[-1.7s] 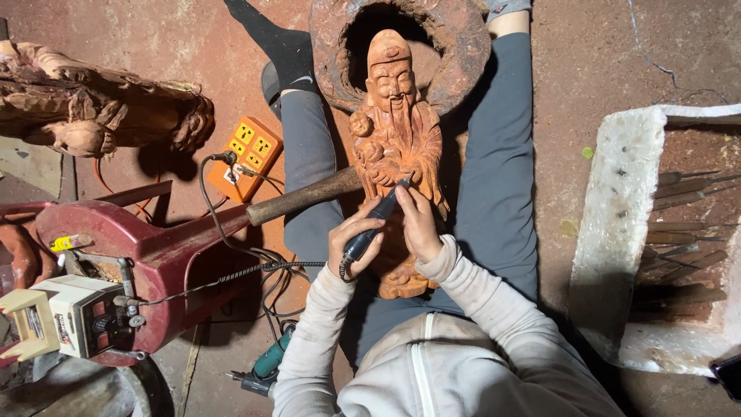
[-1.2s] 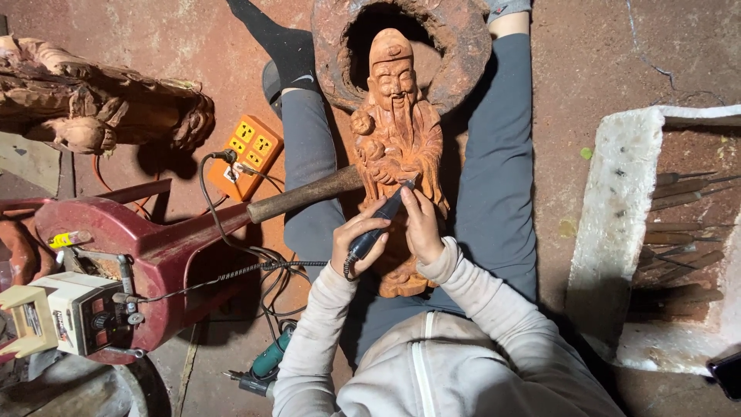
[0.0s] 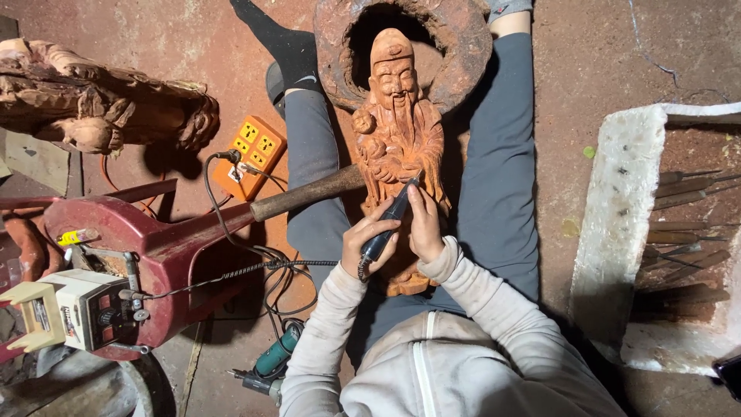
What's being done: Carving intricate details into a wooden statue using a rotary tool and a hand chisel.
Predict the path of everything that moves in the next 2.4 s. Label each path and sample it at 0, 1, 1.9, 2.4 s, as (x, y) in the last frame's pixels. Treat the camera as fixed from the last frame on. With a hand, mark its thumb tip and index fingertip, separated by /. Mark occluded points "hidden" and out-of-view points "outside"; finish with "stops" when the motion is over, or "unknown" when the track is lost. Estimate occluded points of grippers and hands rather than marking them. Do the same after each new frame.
black rotary carving handpiece: (387, 226) (382, 241) (368, 266) (116, 332)
left hand: (395, 234)/(399, 224) (393, 249)/(393, 239) (357, 277)/(364, 260) (136, 338)/(114, 333)
right hand: (412, 185)/(402, 193) (391, 192)/(386, 213) (363, 231)/(365, 244) (343, 257)/(339, 256)

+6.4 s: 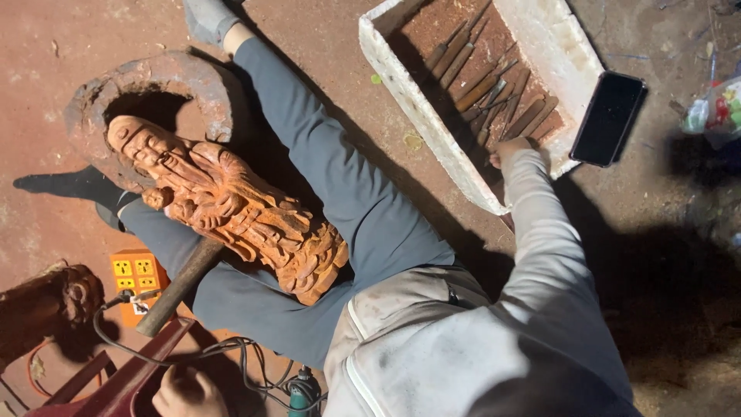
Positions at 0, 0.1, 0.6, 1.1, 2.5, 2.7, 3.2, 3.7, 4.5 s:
dark wooden-handled chisel: hidden hidden (459, 106) (519, 105) (511, 96) stops
left hand: (192, 373)/(178, 371) (199, 365)/(184, 362) (250, 322)/(236, 314) (293, 315)/(283, 307) (318, 305)/(310, 295) (319, 305)/(311, 296) (318, 304)/(309, 296) (319, 301)/(310, 293) (318, 298)/(310, 291)
right hand: (496, 145)/(499, 151) (499, 138)/(500, 142) (455, 143)/(448, 138) (500, 121)/(509, 118) (477, 131)/(477, 124) (477, 138)/(460, 112) (501, 126)/(502, 110) (499, 142)/(496, 146) (519, 153)/(529, 143)

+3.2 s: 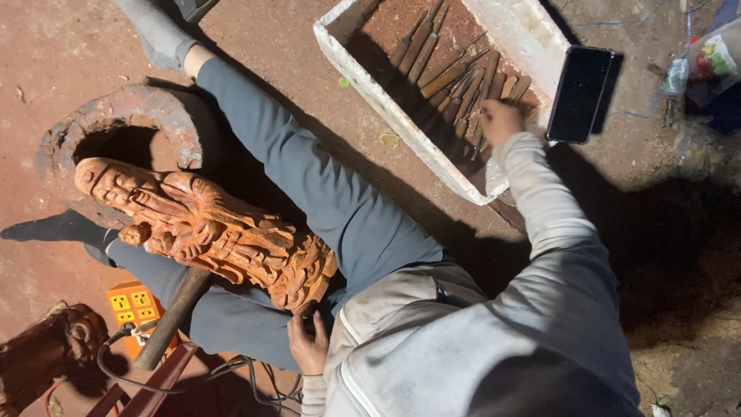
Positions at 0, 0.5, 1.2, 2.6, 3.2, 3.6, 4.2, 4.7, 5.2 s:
reddish-brown wooden-handled gouge: hidden hidden hidden hidden (478, 97) (395, 210) (316, 295) (342, 255) (462, 123)
left hand: (317, 315)/(308, 307) (317, 312)/(308, 304) (316, 309)/(307, 302) (320, 314)/(312, 306) (314, 315)/(305, 307) (293, 299)/(286, 287) (258, 327)/(250, 309) (270, 321)/(270, 304) (268, 297)/(275, 279)
right hand: (483, 118)/(482, 103) (485, 134)/(483, 139) (506, 143)/(515, 132) (503, 135)/(512, 133) (474, 115)/(460, 96) (405, 218)/(389, 179) (349, 265)/(322, 261) (354, 263)/(334, 249) (463, 118)/(466, 110)

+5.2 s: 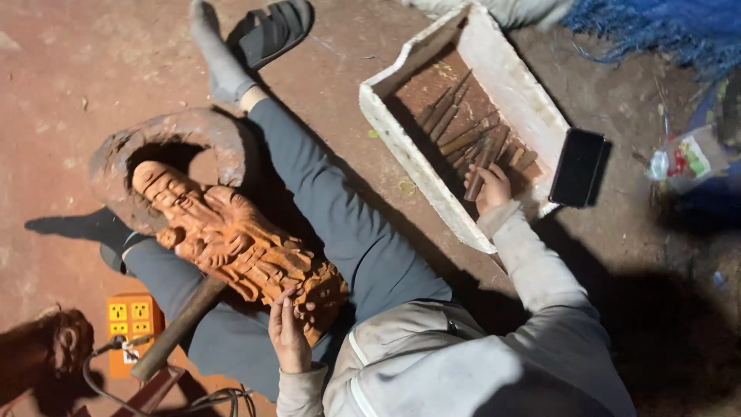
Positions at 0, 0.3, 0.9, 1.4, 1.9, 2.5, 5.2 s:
reddish-brown wooden-handled gouge: (480, 171) (508, 158) hidden hidden hidden hidden hidden
left hand: (285, 304)/(293, 288) (287, 302)/(293, 287) (309, 294)/(311, 280) (311, 294)/(312, 280) (312, 294)/(314, 281) (317, 296)/(318, 284) (312, 320)/(305, 312)
right hand: (482, 168)/(484, 161) (508, 170)/(511, 167) (506, 179)/(506, 178) (480, 172)/(489, 180) (494, 166)/(496, 167) (477, 171)/(488, 174) unknown

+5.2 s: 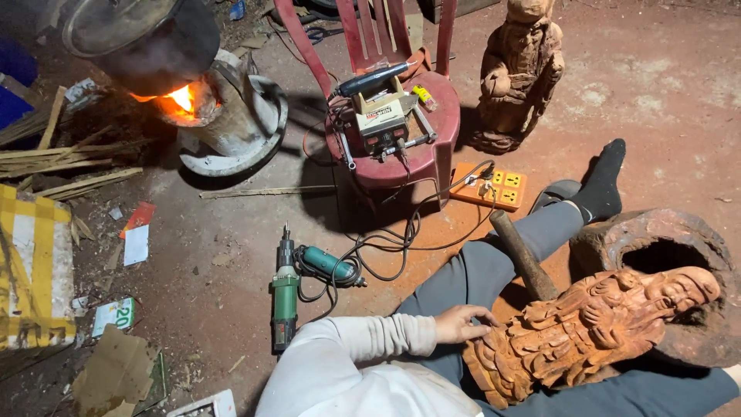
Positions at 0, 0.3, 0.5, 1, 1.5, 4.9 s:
wooden club mallet: (527, 262) (527, 262) (527, 262) (527, 262) (527, 262) (527, 246)
slim light-brown wooden-handled chisel: hidden (551, 400) (531, 377) (527, 367) (520, 373) (439, 208)
left hand: (486, 331)/(495, 326) (491, 344)/(499, 339) (501, 367)/(507, 368) (492, 369)/(491, 376) (495, 363)/(496, 387) (510, 239)/(489, 237)

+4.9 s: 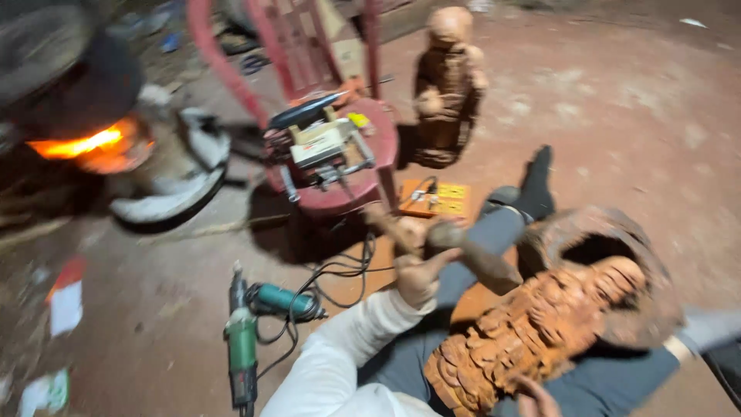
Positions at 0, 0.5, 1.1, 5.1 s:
wooden club mallet: (477, 259) (552, 395) outside hidden
slim light-brown wooden-handled chisel: (393, 231) (477, 316) (522, 360) (505, 375)
left hand: (462, 254)/(442, 254) (506, 368)/(484, 334) (490, 382)/(522, 372) (500, 390)/(499, 397)
right hand: (503, 397)/(496, 375) outside/(561, 382) outside unknown

